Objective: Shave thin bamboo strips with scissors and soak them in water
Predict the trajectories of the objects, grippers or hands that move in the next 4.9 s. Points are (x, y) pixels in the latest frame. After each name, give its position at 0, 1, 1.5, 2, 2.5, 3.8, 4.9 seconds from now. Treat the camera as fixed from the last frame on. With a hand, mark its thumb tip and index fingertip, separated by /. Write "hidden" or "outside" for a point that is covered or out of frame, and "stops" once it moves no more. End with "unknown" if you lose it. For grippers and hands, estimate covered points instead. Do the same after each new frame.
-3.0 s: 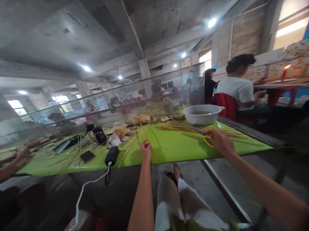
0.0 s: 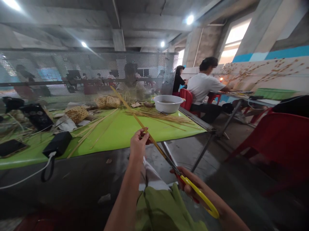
thin bamboo strip: (139, 122) (138, 117) (139, 117) (144, 130) (144, 130) (148, 131) (154, 131)
left hand: (150, 132)/(148, 128) (152, 133)/(150, 129) (152, 135)/(151, 130) (146, 130)/(146, 130) (150, 134)/(149, 138) (154, 136)/(152, 139) (157, 135)/(156, 138)
right hand: (185, 185)/(171, 172) (179, 184)/(171, 173) (176, 179)/(170, 171) (177, 182)/(171, 173) (178, 183)/(172, 172) (182, 181)/(173, 166) (181, 180)/(175, 163)

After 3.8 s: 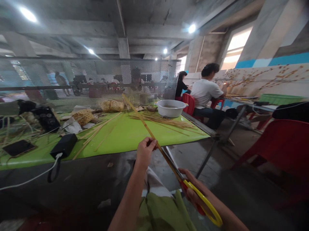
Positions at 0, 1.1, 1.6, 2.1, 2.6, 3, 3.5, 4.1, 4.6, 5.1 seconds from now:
scissors with yellow and red handles: (186, 184) (187, 183) (187, 185) (190, 186) (192, 184) (189, 182) (192, 186) (191, 185) stops
thin bamboo strip: (151, 135) (158, 135) (153, 135) (156, 137) (159, 133) (160, 138) (161, 139) (161, 141) (163, 145) (162, 144)
left hand: (157, 140)/(155, 143) (160, 139)/(159, 142) (159, 139)/(156, 143) (161, 140)/(158, 143) (166, 143)/(164, 147) (165, 144)/(163, 141) (162, 137)/(159, 140) (161, 140)/(159, 143) (163, 143)/(161, 147) (161, 140)/(159, 145)
right hand: (185, 187)/(177, 171) (184, 186)/(178, 168) (184, 191)/(177, 170) (189, 192)/(180, 170) (195, 188)/(184, 168) (191, 188)/(179, 167) (193, 190)/(180, 170) (189, 187)/(181, 172) (186, 188)/(180, 168) (186, 186)/(180, 170)

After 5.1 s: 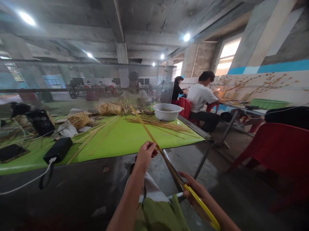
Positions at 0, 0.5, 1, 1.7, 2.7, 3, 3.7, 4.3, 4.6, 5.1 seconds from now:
right hand: (182, 190)/(176, 173) (183, 191)/(176, 173) (179, 189)/(174, 175) (178, 186)/(173, 172) (177, 185)/(173, 173) (178, 188)/(173, 175) (176, 186)/(172, 172) (175, 184)/(172, 170) (175, 184)/(172, 172) (176, 190)/(171, 172)

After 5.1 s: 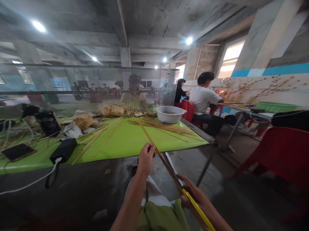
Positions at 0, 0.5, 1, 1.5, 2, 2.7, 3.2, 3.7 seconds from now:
scissors with yellow and red handles: (185, 191) (183, 188) (182, 186) (182, 186) (183, 188) (181, 180) (179, 172) hidden
thin bamboo strip: (160, 155) (161, 154) (160, 154) (160, 153) (160, 155) (166, 156) (168, 155) (170, 159)
left hand: (156, 145)/(155, 151) (157, 147)/(156, 152) (157, 147)/(157, 154) (156, 146)/(156, 153) (155, 146)/(155, 151) (164, 154)/(165, 159) (169, 160)/(171, 164) (172, 158)/(174, 159)
right hand: (180, 194)/(175, 175) (177, 188)/(174, 175) (176, 187)/(173, 170) (176, 186)/(174, 173) (178, 190)/(174, 173) (176, 180)/(173, 168) (174, 171)/(172, 161) unknown

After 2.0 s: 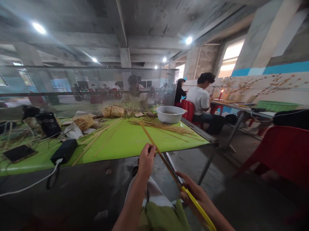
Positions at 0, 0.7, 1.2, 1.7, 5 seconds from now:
scissors with yellow and red handles: (184, 189) (182, 181) (180, 173) hidden hidden
thin bamboo strip: (161, 155) (166, 156) (168, 156) (171, 160) hidden
left hand: (156, 146)/(155, 151) (164, 154)/(165, 159) (170, 161)/(172, 165) (173, 158)/(174, 159) (126, 122)/(124, 123)
right hand: (179, 191)/(175, 173) (177, 180)/(174, 169) (175, 171)/(173, 161) unknown

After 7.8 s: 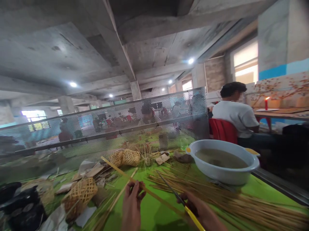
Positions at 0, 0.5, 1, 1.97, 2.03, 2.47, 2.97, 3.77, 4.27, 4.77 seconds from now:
scissors with yellow and red handles: (187, 209) (192, 208) (194, 210) (195, 223) (195, 224) (195, 225) (194, 226) (197, 228) (197, 229) (195, 228)
thin bamboo strip: (142, 187) (144, 191) (150, 192) (123, 181) (124, 181) (125, 181) (126, 181) (125, 181) (126, 181) (131, 181)
left hand: (140, 182)/(136, 184) (142, 185)/(138, 189) (149, 187)/(148, 191) (126, 181)/(123, 184) (127, 181)/(123, 183) (130, 181)/(126, 183) (130, 181)/(126, 183) (130, 181)/(127, 184) (130, 181)/(127, 185) (136, 182)/(133, 185)
right hand: (183, 214)/(180, 207) (187, 218)/(181, 204) (187, 217)/(182, 203) outside/(187, 225) outside/(188, 227) outside/(187, 225) outside/(184, 223) outside/(187, 229) outside outside/(187, 230)

